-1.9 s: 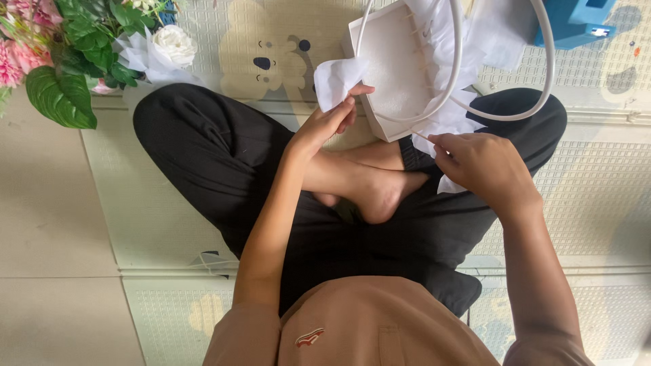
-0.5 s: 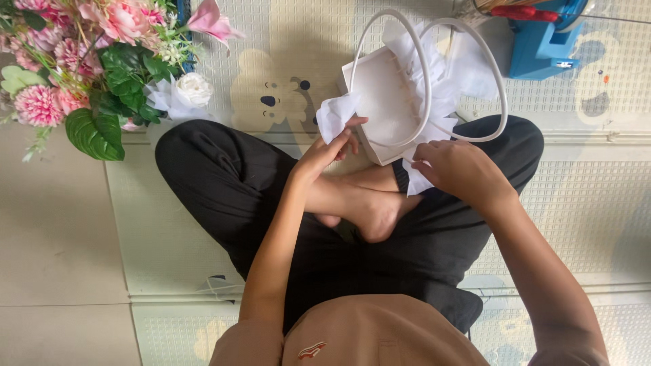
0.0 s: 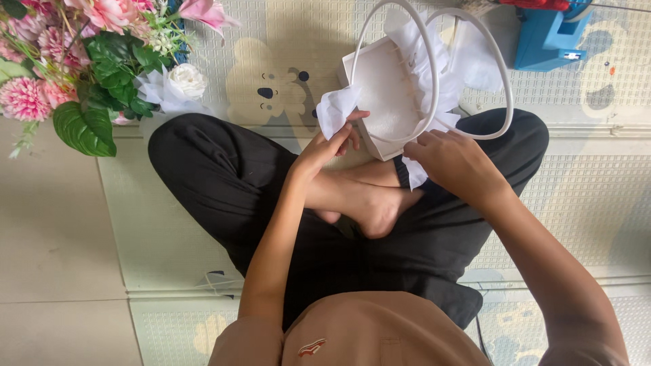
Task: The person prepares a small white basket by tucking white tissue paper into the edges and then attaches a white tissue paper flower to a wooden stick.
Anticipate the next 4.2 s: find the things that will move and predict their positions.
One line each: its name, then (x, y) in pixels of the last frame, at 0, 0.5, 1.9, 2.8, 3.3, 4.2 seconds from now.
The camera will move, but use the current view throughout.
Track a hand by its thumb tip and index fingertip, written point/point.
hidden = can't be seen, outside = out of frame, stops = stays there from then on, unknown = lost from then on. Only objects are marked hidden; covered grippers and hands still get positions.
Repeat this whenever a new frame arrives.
white basket with loop handles: (392, 96) (391, 94) (390, 95) (390, 95) (390, 97) (369, 106)
white tissue flower on a stick: (415, 173) (416, 172) (443, 166) stops
white tissue flower on a stick: (337, 110) (337, 110) (488, 177) (418, 166) (402, 195) (409, 173)
left hand: (348, 124)/(363, 112) (349, 124)/(363, 112) (384, 176)/(390, 159) (398, 196)/(400, 179) (350, 140)/(361, 113) (365, 151)/(373, 140)
right hand: (424, 155)/(419, 156) (426, 160)/(415, 155) (451, 171)/(465, 163) (417, 163)/(418, 162) (411, 189)/(399, 180) (409, 168)/(411, 163)

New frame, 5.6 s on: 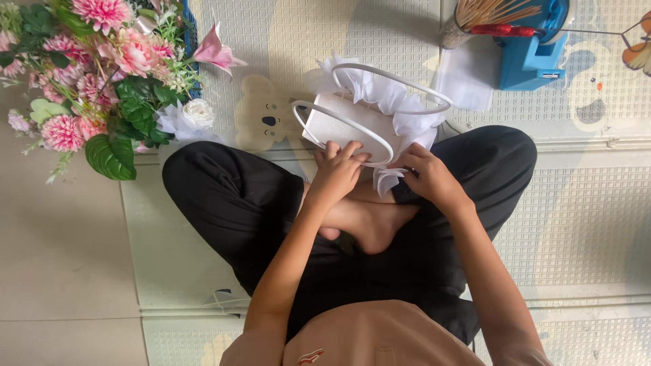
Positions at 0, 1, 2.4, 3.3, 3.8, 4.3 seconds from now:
white basket with loop handles: (358, 127) (310, 133) (311, 129) stops
white tissue flower on a stick: (388, 180) (359, 168) (352, 169) stops
white tissue flower on a stick: (182, 125) (182, 125) (347, 244) (374, 193) (387, 192) (364, 192)
left hand: (360, 169)/(363, 160) (300, 172)/(304, 162) (347, 242)/(342, 247) (345, 193)/(343, 202) (352, 197)/(355, 204) (321, 167)/(320, 155)
right hand: (400, 170)/(393, 166) (371, 174)/(370, 161) (359, 230)/(355, 221) (381, 233)/(375, 215) (376, 198)/(377, 178) (363, 189)/(356, 182)

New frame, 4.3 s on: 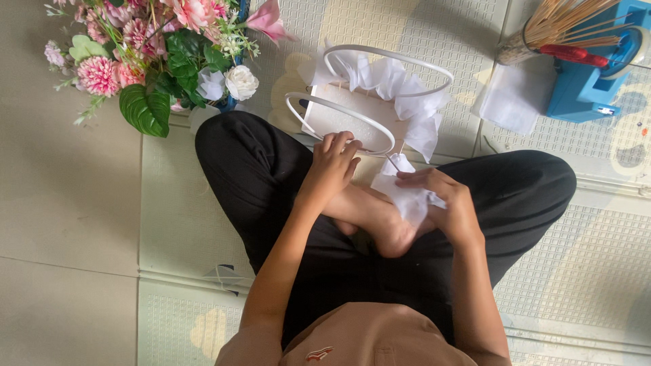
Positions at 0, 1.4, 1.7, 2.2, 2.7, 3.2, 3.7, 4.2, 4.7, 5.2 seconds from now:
white tissue flower on a stick: (410, 196) (399, 169) (393, 169) (393, 165) (387, 173) stops
white tissue flower on a stick: (211, 84) (211, 84) (211, 84) (211, 84) (211, 84) (211, 84) (211, 84) (245, 127) (383, 226) (396, 222)
left hand: (357, 161)/(360, 149) (376, 162)/(379, 143) (375, 162)/(379, 143) (369, 162)/(376, 142) (370, 164)/(375, 141) (297, 166)/(302, 156) (211, 105)/(199, 93) (258, 162)/(257, 163) (379, 240)/(389, 232) (390, 243)/(401, 235)
right hand: (407, 193)/(401, 184) (408, 168)/(395, 158) (405, 172)/(389, 158) (407, 166)/(399, 154) (407, 178)/(395, 165) (401, 205)/(395, 196) (394, 202)/(391, 200) (381, 210)/(383, 201) (379, 247)/(376, 226) (379, 241)/(377, 209)

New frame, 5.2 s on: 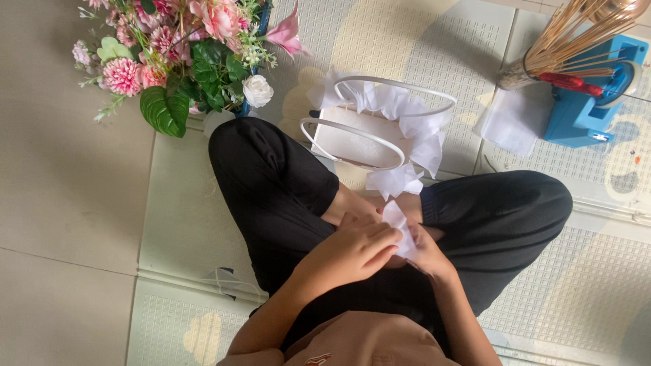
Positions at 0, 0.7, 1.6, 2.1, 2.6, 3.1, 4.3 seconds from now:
white basket with loop handles: (362, 137) (375, 129) stops
white tissue flower on a stick: (399, 230) (415, 231) (434, 167) (428, 164) (426, 163) (416, 166) (404, 167)
left hand: (393, 248)/(403, 241) (382, 168)/(389, 161) (393, 198)/(404, 177) (394, 199)/(396, 184) (392, 197)/(397, 183) (384, 196)/(389, 180) (271, 150)/(275, 139)
right hand: (381, 248)/(380, 217) (417, 239)/(400, 218) (409, 174)/(410, 173) (398, 169)/(401, 172) (395, 170)/(401, 176) (402, 167)/(406, 174) (392, 189)/(389, 185)

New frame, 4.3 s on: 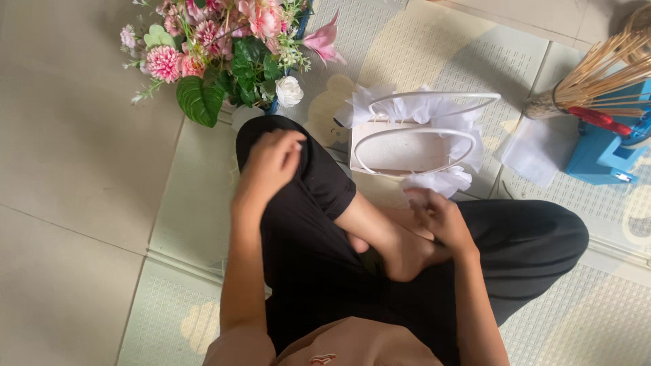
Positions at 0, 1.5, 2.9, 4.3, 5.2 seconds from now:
white tissue flower on a stick: (246, 116) (403, 240) (412, 209) (394, 192) (386, 182)
left hand: (299, 149)/(305, 139) (386, 226)/(399, 236) (401, 207)/(412, 196) (399, 206)/(391, 188) (405, 207)/(404, 202)
right hand: (412, 202)/(409, 198) (408, 233)/(410, 219) (429, 205)/(416, 190) (414, 182)/(402, 176) (409, 189)/(406, 179)

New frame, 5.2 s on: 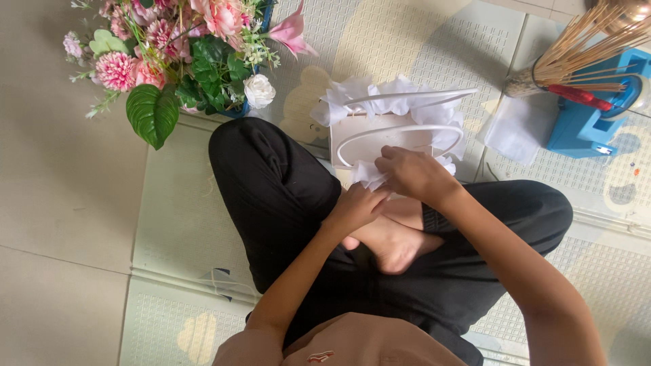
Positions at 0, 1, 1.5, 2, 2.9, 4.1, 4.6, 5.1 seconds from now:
bunch of pink artificial flowers with leaves: (166, 39) (151, 11) (141, 20) (135, 19) outside outside outside outside
left hand: (390, 200)/(389, 195) (159, 55)/(152, 15) (135, 36)/(130, 6) (110, 14)/outside (147, 6)/outside (112, 18)/(103, 23) (107, 26)/(98, 21) (161, 39)/(160, 26)
right hand: (393, 181)/(389, 172) (396, 209)/(389, 202) (397, 207)/(389, 200) (397, 207)/(388, 199) (397, 207)/(388, 201) (400, 204)/(393, 206) stops

